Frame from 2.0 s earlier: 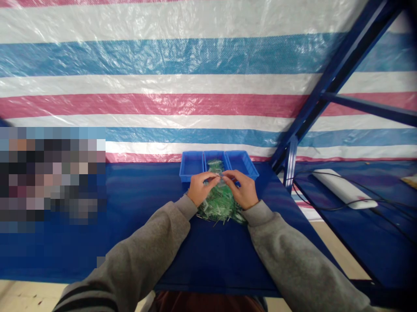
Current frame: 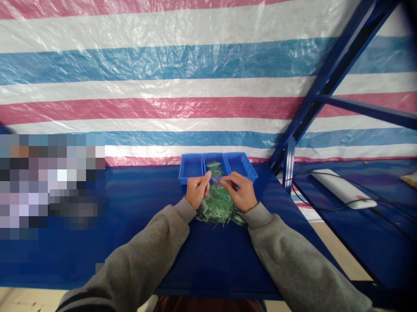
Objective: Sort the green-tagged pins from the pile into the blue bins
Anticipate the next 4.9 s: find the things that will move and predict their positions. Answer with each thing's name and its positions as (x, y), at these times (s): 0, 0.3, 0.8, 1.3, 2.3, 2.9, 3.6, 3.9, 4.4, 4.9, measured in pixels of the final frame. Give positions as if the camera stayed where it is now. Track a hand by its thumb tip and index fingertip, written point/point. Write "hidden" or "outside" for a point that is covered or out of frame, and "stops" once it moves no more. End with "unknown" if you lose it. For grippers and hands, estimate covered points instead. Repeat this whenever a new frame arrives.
small clear plastic bag: (218, 182) (234, 168) (236, 164) stops
thin dark pin: hidden hidden hidden hidden (206, 176) (218, 179) (215, 180) (217, 180) stops
left hand: (210, 174)/(208, 193) (201, 173)/(201, 190) (196, 179)/(196, 182) (194, 188)/(191, 187) (205, 171)/(206, 171) (215, 182)/(216, 180) (213, 180)/(214, 181) (215, 181)/(216, 181) stops
right hand: (222, 182)/(220, 183) (236, 169)/(236, 169) (227, 178)/(225, 179) (222, 181)/(220, 183) (219, 183)/(216, 180) (222, 180)/(221, 181) (221, 182)/(218, 183) (222, 181)/(220, 184) (226, 179)/(221, 176) (224, 180)/(221, 182)

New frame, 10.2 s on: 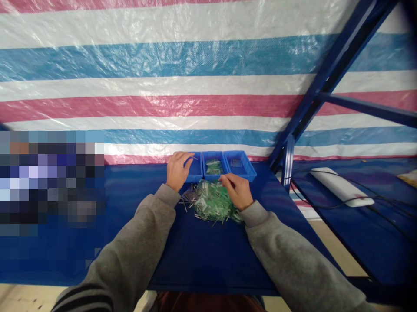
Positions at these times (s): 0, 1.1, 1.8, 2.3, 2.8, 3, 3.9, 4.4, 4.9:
small bag of green-tagged pins: hidden (209, 177) (217, 174) (216, 173) (218, 177) (218, 177) (216, 174) (218, 175) (219, 176)
left hand: (193, 160)/(195, 156) (205, 173)/(206, 175) (215, 176)/(216, 175) (218, 177)/(215, 181) (218, 176)/(217, 177) (217, 176)/(214, 181) (216, 175)/(213, 170) (219, 177)/(215, 178) (216, 175)/(216, 174)
right hand: (223, 178)/(220, 183) (221, 178)/(219, 174) (222, 178)/(221, 171) (226, 178)/(222, 169) (224, 177)/(223, 176) (227, 176)/(223, 172) (226, 179)/(221, 170) (226, 177)/(222, 172) (223, 178)/(223, 174)

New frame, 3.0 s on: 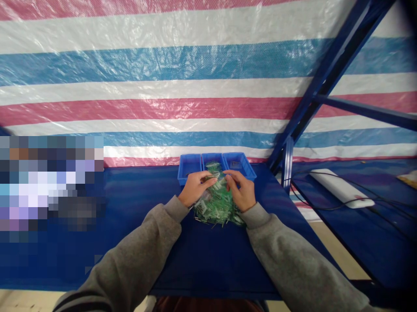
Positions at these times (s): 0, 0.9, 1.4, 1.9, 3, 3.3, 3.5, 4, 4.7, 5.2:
left hand: (217, 179)/(214, 183) (216, 178)/(213, 172) (219, 180)/(215, 181) (216, 178)/(216, 177) (216, 177)/(214, 176) (213, 172)/(213, 174) (216, 176)/(215, 180) (213, 172)/(213, 177) (212, 172)/(213, 177) (213, 174)/(211, 171)

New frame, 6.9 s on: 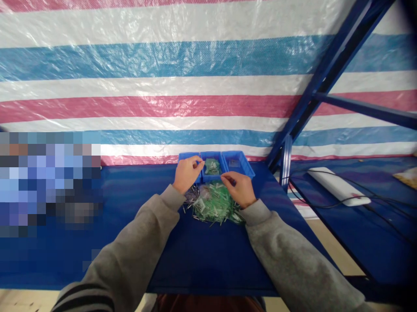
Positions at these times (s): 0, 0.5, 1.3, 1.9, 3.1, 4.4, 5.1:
small bunch of thin pins: hidden hidden (187, 199) (192, 188) (217, 176) stops
left hand: (205, 163)/(204, 165) (186, 201)/(176, 201) (188, 205)/(191, 198) (189, 192)/(195, 187) (216, 174)/(215, 177) (214, 172)/(214, 172) (216, 175)/(214, 173)

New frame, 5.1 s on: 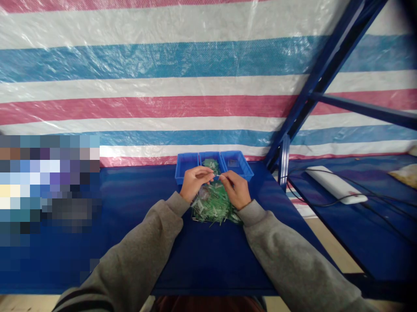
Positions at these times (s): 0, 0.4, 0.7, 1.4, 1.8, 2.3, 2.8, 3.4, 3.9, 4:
left hand: (215, 175)/(213, 174) (209, 168)/(206, 171) (210, 170)/(214, 169) (216, 176)/(215, 173) (213, 173)/(212, 181) (210, 171)/(212, 171) (211, 171)/(210, 172) (212, 172)/(216, 172) stops

